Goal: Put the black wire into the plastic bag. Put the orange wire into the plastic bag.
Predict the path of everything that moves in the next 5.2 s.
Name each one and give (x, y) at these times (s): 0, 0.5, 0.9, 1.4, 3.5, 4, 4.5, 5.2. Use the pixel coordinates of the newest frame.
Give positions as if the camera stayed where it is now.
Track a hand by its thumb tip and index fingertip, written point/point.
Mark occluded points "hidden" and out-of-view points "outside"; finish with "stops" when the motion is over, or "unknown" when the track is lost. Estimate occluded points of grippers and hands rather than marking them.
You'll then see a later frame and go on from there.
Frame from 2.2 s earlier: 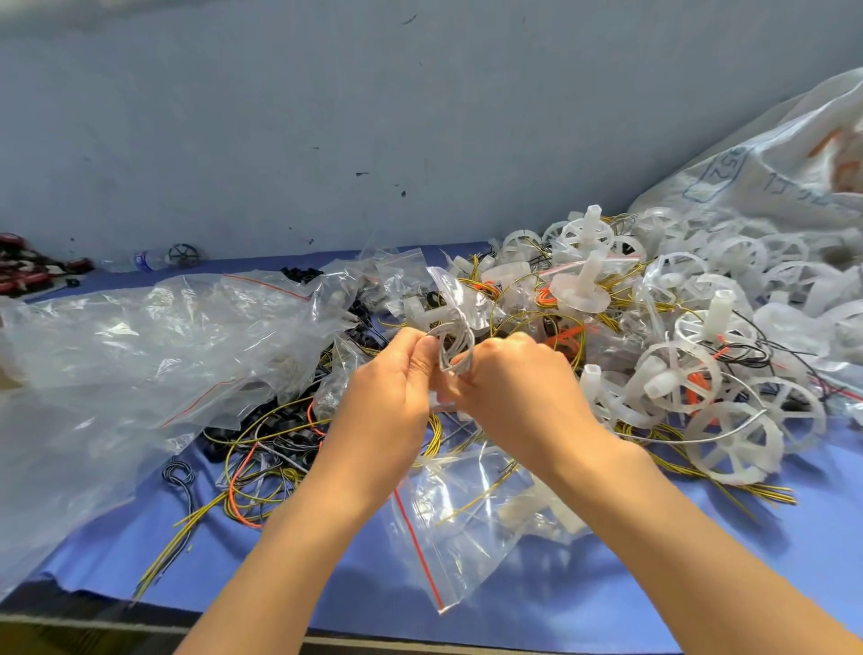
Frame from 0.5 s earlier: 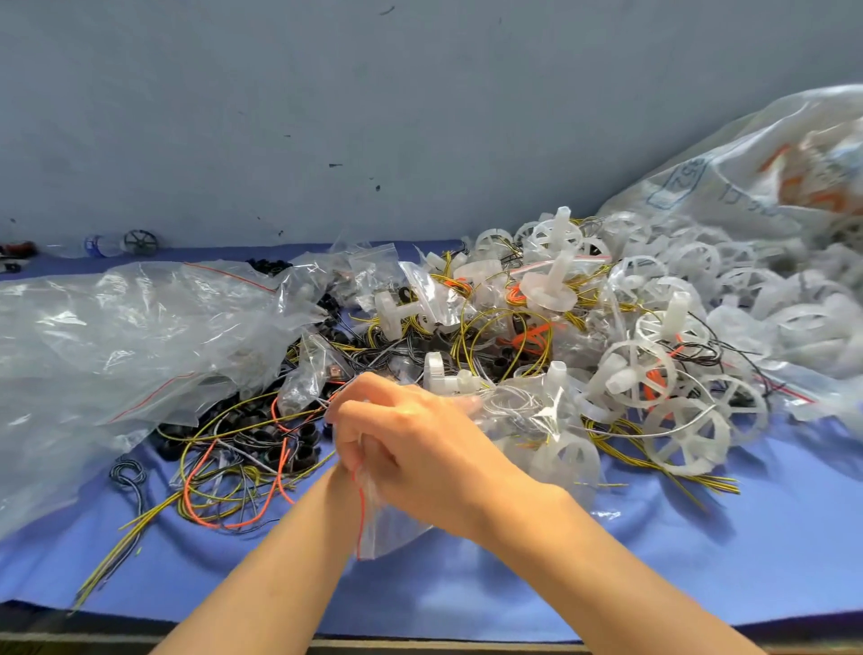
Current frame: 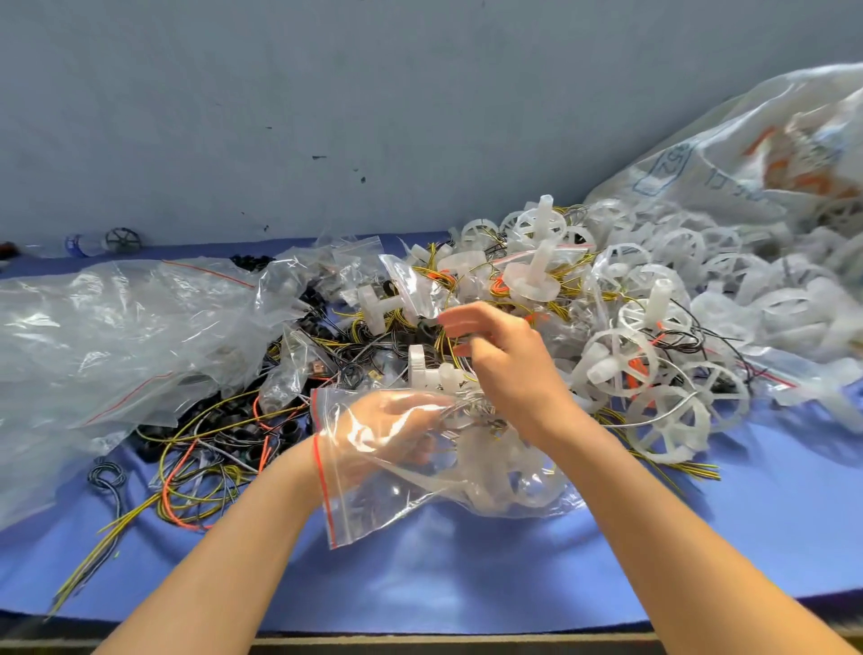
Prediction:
large zip bag with white wheels: (445, 462) (442, 453) (456, 459) (456, 459) (474, 458) (463, 444) stops
coiled black wire: (386, 357) (386, 357) (386, 357) (423, 336) hidden hidden hidden hidden
left hand: (445, 418)/(457, 413) (278, 395)/(301, 378) (351, 336)/(375, 331) (420, 333)/(430, 330) unknown
right hand: (480, 342)/(437, 319) (438, 393)/(446, 403) (452, 390)/(449, 403) (495, 319)/(475, 326) (377, 401)/(356, 421) (559, 298)/(566, 264) (631, 295)/(642, 299) (590, 290)/(602, 297)

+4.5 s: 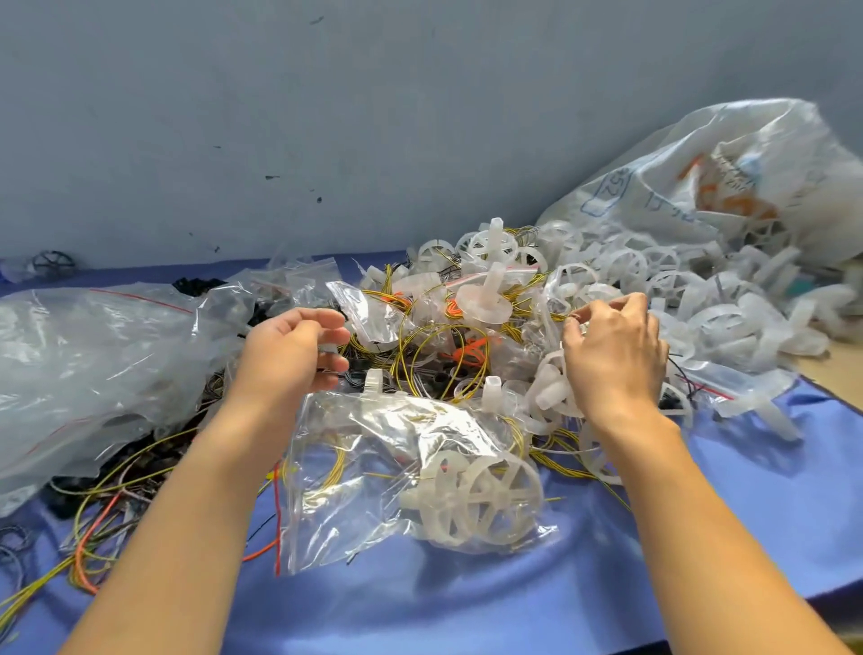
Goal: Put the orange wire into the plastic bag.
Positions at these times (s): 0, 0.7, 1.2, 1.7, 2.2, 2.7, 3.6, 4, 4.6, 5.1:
small zip bag of metal parts: (550, 317) (546, 304) (448, 301) (395, 314) (375, 291) (377, 282) (363, 299) (363, 298) (386, 325) (372, 323)
left hand: (311, 334)/(340, 322) (357, 336)/(387, 328) (407, 298)/(407, 281) (407, 301)/(434, 311) (387, 309)/(412, 309) (366, 284)/(398, 292) (365, 340)/(389, 331) (383, 338)/(391, 325) (383, 336)/(395, 316) (390, 342)/(389, 312)
right hand: (578, 315)/(589, 318) (540, 310)/(552, 317) (465, 242)/(465, 243) (416, 267)/(423, 246) (418, 290)/(396, 313) (414, 281)/(390, 283) (390, 332)/(374, 319) (389, 333)/(381, 322) (403, 329)/(389, 327) (395, 327)/(391, 308)

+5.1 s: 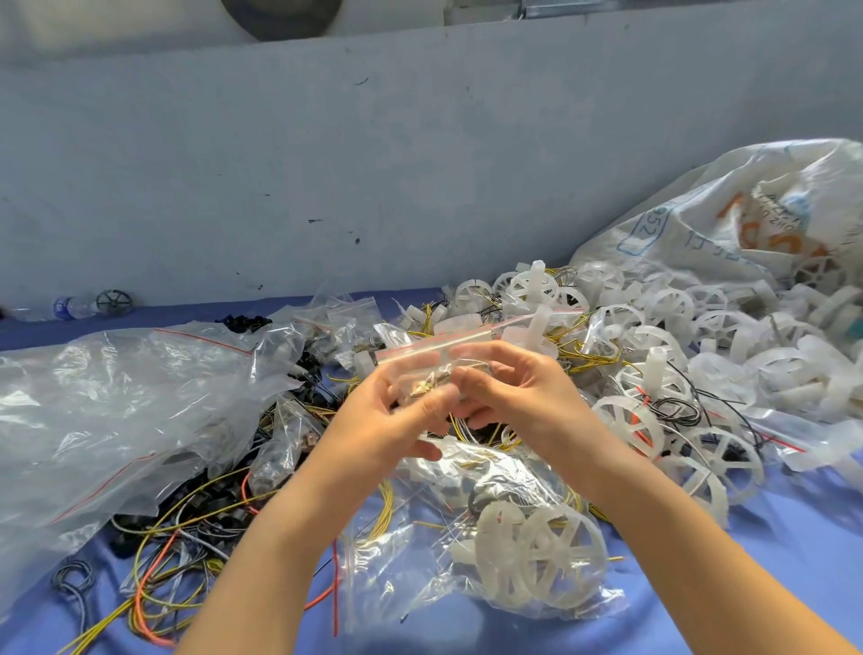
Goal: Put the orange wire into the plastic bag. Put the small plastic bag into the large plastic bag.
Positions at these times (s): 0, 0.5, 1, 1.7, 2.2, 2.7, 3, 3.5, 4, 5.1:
large zip bag with white wheels: (472, 532) (472, 532) (453, 531) (459, 544) (478, 531) (445, 481) (463, 405) (475, 472) (487, 489) (488, 503)
small zip bag of metal parts: (431, 370) (433, 390) (276, 507) (432, 516) hidden hidden hidden hidden hidden hidden
left hand: (451, 391)/(446, 358) (421, 391)/(426, 380) (256, 500)/(266, 497) (432, 501)/(453, 512) unknown
right hand: (455, 375)/(447, 355) (447, 348)/(440, 383) (387, 436)/(361, 421) (387, 441)/(348, 430) (385, 429)/(395, 444) (424, 338)/(419, 366) (514, 289)/(495, 313) (549, 321)/(527, 344) (543, 339)/(523, 346) (472, 380)/(446, 358)

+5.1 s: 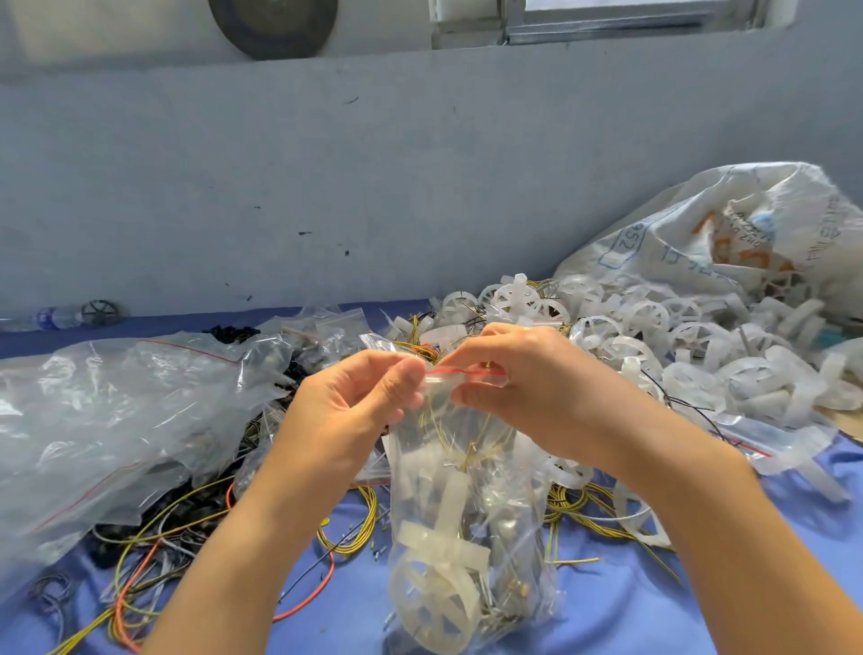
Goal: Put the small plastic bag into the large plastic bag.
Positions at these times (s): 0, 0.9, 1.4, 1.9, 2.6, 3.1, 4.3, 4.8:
left hand: (418, 367)/(429, 366) (409, 375)/(418, 374) (414, 385)/(416, 385) (432, 379)/(438, 380) (444, 365)/(447, 375) (459, 354)/(452, 371) (405, 368)/(420, 363) (411, 361)/(431, 344)
right hand: (450, 388)/(426, 367) (439, 373)/(433, 376) (446, 374)/(437, 376) (449, 373)/(436, 372) (474, 358)/(464, 348) (460, 341)/(447, 348) (405, 374)/(408, 383) (417, 363)/(408, 359)

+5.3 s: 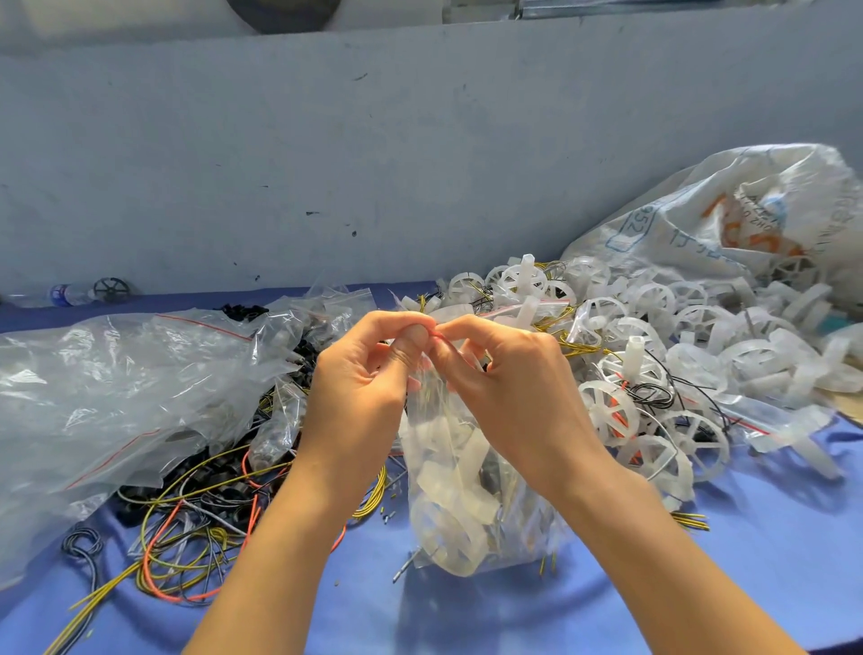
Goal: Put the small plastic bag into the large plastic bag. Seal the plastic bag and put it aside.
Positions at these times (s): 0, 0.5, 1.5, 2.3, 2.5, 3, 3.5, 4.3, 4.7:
large zip bag with white wheels: (475, 462) (465, 453) (522, 393) outside outside outside stops
left hand: (421, 328)/(437, 326) (373, 315)/(390, 322) (405, 210)/(418, 226) outside (858, 279)/outside outside (510, 218)/(514, 217) (236, 401)/(278, 397) (201, 412)/(223, 388)
right hand: (429, 337)/(426, 338) (440, 337)/(435, 349) (653, 292)/(643, 295) outside outside outside (562, 231)/(543, 224) (351, 411)/(336, 401) (392, 414)/(369, 401)

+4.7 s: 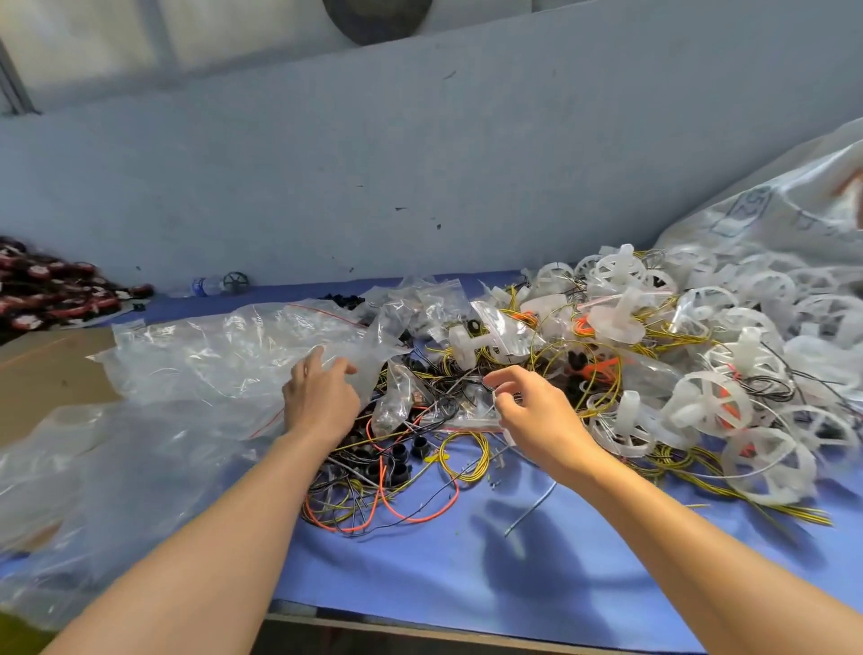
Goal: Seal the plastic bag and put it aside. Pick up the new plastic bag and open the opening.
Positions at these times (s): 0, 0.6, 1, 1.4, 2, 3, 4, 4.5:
empty large zip bag: (307, 362) (409, 309) (531, 381) (585, 368) (594, 458) (591, 531) (607, 536) (599, 527)
left hand: (337, 386)/(351, 367) (359, 285)/(369, 263) (476, 291)/(490, 268) (512, 251)/(529, 281) (613, 375)/(605, 351) (593, 506)/(585, 454) (461, 460)/(472, 462) (467, 474)/(475, 466)
right hand: (503, 394)/(481, 382) (527, 330)/(528, 309) (619, 307)/(579, 316) (681, 312)/(612, 351) (689, 430)/(685, 469) (609, 491)/(590, 453) (529, 482)/(507, 460) (521, 487)/(500, 468)

